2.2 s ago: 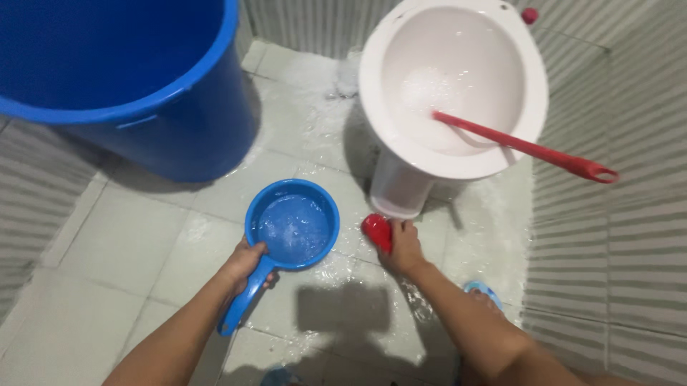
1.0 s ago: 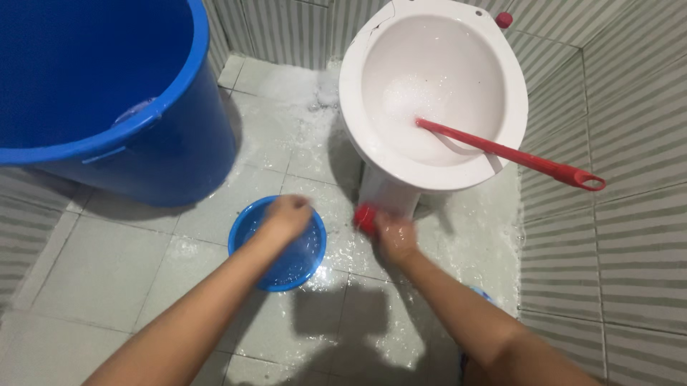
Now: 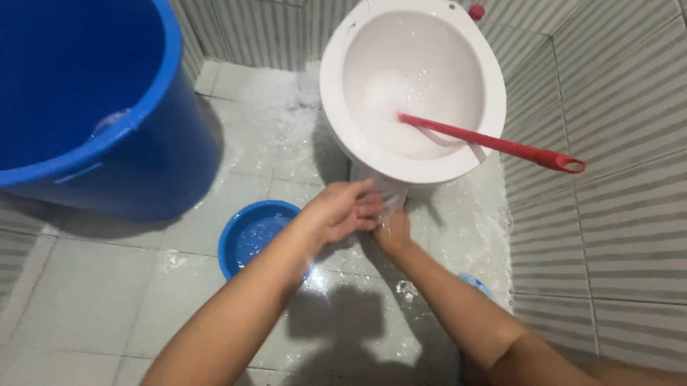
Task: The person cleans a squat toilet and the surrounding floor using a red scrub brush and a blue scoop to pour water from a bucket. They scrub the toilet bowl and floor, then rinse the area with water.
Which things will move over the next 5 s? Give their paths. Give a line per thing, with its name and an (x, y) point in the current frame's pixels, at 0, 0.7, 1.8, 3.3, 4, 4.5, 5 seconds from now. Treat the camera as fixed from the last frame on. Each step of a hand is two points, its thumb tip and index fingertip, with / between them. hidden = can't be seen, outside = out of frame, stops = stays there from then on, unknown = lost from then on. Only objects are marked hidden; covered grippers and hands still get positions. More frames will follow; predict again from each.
blue plastic water scoop: (261, 242) (265, 274) (271, 270) (268, 275) (268, 272) (271, 274) (265, 268)
red hand scrub brush: (374, 224) (387, 211) (346, 177) (327, 239) (318, 201) (304, 204) (321, 160)
left hand: (360, 189)/(371, 196) (240, 274)/(228, 281) (243, 283)/(251, 280) (236, 282)/(246, 274) (234, 284)/(242, 276) (234, 285)/(244, 279) (230, 281)/(239, 278)
right hand: (370, 213)/(371, 204) (391, 223)/(390, 212) (332, 177)/(330, 183) (320, 219)/(316, 228) (320, 191)/(308, 196) (294, 202)/(294, 206) (312, 163)/(319, 158)

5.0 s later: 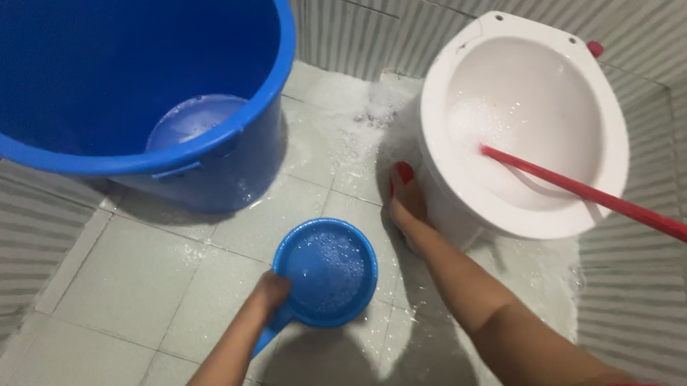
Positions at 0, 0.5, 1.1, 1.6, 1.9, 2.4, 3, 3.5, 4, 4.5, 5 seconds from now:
blue plastic water scoop: (321, 279) (327, 292) (323, 296) (312, 283) (227, 292) (203, 307) (130, 322) (233, 303) (280, 286) (281, 299) (265, 287)
red hand scrub brush: (401, 180) (401, 133) (401, 174) (378, 217) (314, 376) (314, 275) (310, 383) (336, 366) (362, 378) (431, 284) (648, 120)
left hand: (285, 285)/(292, 283) (285, 298)/(288, 292) (285, 295)/(288, 293) (283, 301)/(287, 302) (200, 320)/(205, 325) (181, 335)/(175, 350) (121, 364)/(138, 368) (213, 334)/(220, 342) (260, 307)/(265, 317) (274, 329)/(291, 333) (257, 315)/(266, 311)
right hand: (392, 182)/(398, 177) (391, 124)/(383, 125) (388, 185)/(389, 171) (374, 235)/(371, 214) (342, 351)/(340, 332) (318, 282)/(299, 258) (332, 320)/(310, 308) (341, 348)/(335, 329) (377, 357)/(359, 338) (461, 316)/(410, 275) (633, 172)/(605, 113)

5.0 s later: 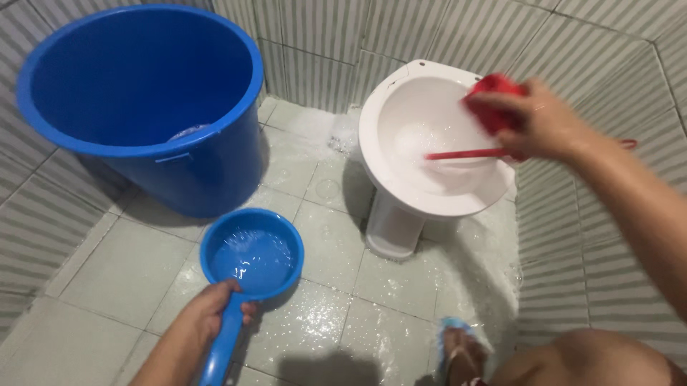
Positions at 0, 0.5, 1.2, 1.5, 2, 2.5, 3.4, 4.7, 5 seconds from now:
blue plastic water scoop: (249, 266) (261, 203) (308, 109) (305, 119) (298, 130) (296, 155) (301, 156) (284, 150) (299, 147)
red hand scrub brush: (500, 112) (458, 127) (391, 84) (369, 121) (407, 70) (433, 64) (389, 79) (382, 161) (388, 151)
long-handled red toilet brush: (515, 151) (539, 102) (497, 172) stops
left hand: (241, 288)/(250, 288) (261, 218)/(266, 217) (312, 132)/(314, 133) (311, 140)/(314, 141) (306, 155)/(314, 156) (306, 179)/(313, 179) (308, 180)/(314, 179) (291, 174)/(299, 173) (306, 171)/(314, 169)
right hand: (499, 146)/(478, 110) (450, 142)/(437, 116) (389, 95)/(382, 86) (377, 119)/(375, 112) (403, 85)/(401, 69) (423, 70)/(424, 65) (381, 101)/(369, 79) (393, 183)/(373, 169) (395, 171)/(372, 149)

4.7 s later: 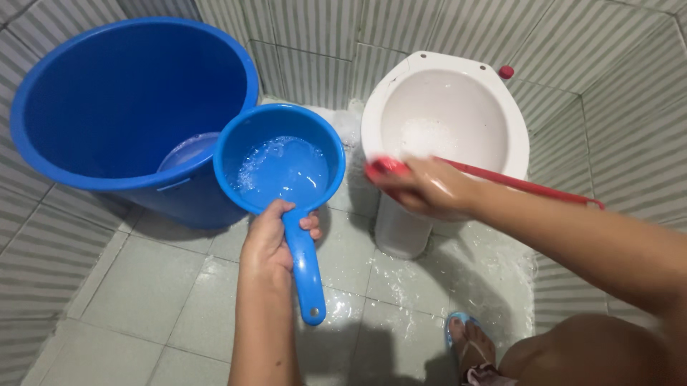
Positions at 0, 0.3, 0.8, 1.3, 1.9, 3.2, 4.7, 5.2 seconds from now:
blue plastic water scoop: (282, 177) (298, 171) (311, 169) (357, 106) (342, 127) (336, 142) (341, 143) (331, 144)
red hand scrub brush: (391, 175) (397, 164) (446, 181) (402, 166) (421, 166) (450, 175) (550, 138) (551, 141)
long-handled red toilet brush: (510, 182) (510, 182) (510, 182) (510, 182) (510, 182) (510, 182) (552, 48) (574, 66)
left hand: (292, 203)/(301, 199) (308, 198)/(317, 192) (324, 192)/(329, 185) (365, 143)/(347, 141) (349, 163)/(350, 157) (349, 173)/(352, 161) (352, 173)/(354, 165) (343, 175)/(348, 169)
right hand: (406, 197)/(382, 186) (407, 185)/(379, 164) (452, 206)/(419, 182) (410, 176)/(396, 158) (436, 195)/(409, 176) (463, 203)/(431, 179) (538, 152)/(529, 124) (540, 155)/(533, 122)

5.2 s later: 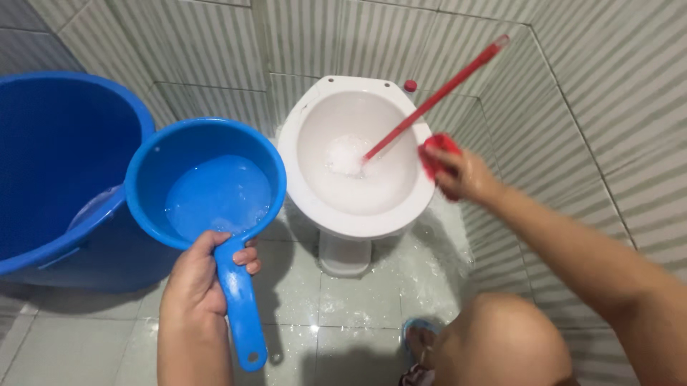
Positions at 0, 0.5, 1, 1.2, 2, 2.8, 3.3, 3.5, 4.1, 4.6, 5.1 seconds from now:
blue plastic water scoop: (211, 202) (207, 208) (213, 208) (214, 207) (144, 192) (222, 31) (210, 44) (284, 86) (330, 131) (289, 117) (281, 119)
red hand scrub brush: (441, 163) (406, 94) (428, 163) (426, 149) (433, 136) (378, 107) (328, 136) (368, 144) (415, 134) (417, 143) (424, 158)
long-handled red toilet brush: (435, 99) (394, 79) (281, 137) stops
left hand: (227, 234)/(238, 223) (224, 241)/(235, 230) (231, 242)/(244, 233) (232, 242)/(242, 233) (174, 225)/(177, 214) (229, 44)/(224, 41) (216, 59)/(219, 63) (294, 116)/(282, 115) (338, 148)/(342, 141) (302, 139)/(308, 134) (294, 141)/(299, 135)
right hand: (435, 177)/(422, 147) (389, 75)/(399, 66) (425, 184)/(414, 157) (416, 161)/(410, 145) (424, 148)/(417, 124) (370, 115)/(366, 83) (325, 149)/(307, 128) (356, 147)/(354, 128) (407, 147)/(400, 127) (413, 155)/(403, 140) (417, 173)/(411, 148)

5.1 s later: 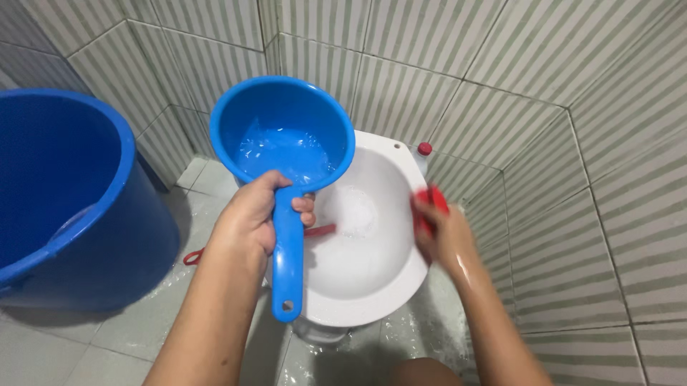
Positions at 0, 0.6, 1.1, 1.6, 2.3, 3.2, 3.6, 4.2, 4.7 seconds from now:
blue plastic water scoop: (283, 157) (260, 159) (238, 157) (231, 155) (222, 160) (266, 143) (228, 153) (239, 159) (244, 161)
red hand scrub brush: (429, 214) (425, 178) (410, 146) (423, 144) (404, 135) (402, 141) (401, 143) (352, 131) (439, 192)
left hand: (291, 182)/(300, 175) (270, 183)/(283, 177) (248, 183)/(262, 176) (244, 184)/(258, 176) (237, 184)/(249, 178) (276, 156)/(279, 147) (242, 171)/(246, 163) (250, 182)/(251, 174) (257, 183)/(262, 176)
right hand: (419, 229)/(418, 202) (418, 187)/(415, 169) (396, 145)/(395, 130) (409, 148)/(409, 128) (386, 147)/(389, 136) (330, 153)/(331, 136) (387, 150)/(387, 142) (347, 151)/(349, 133) (425, 198)/(429, 173)

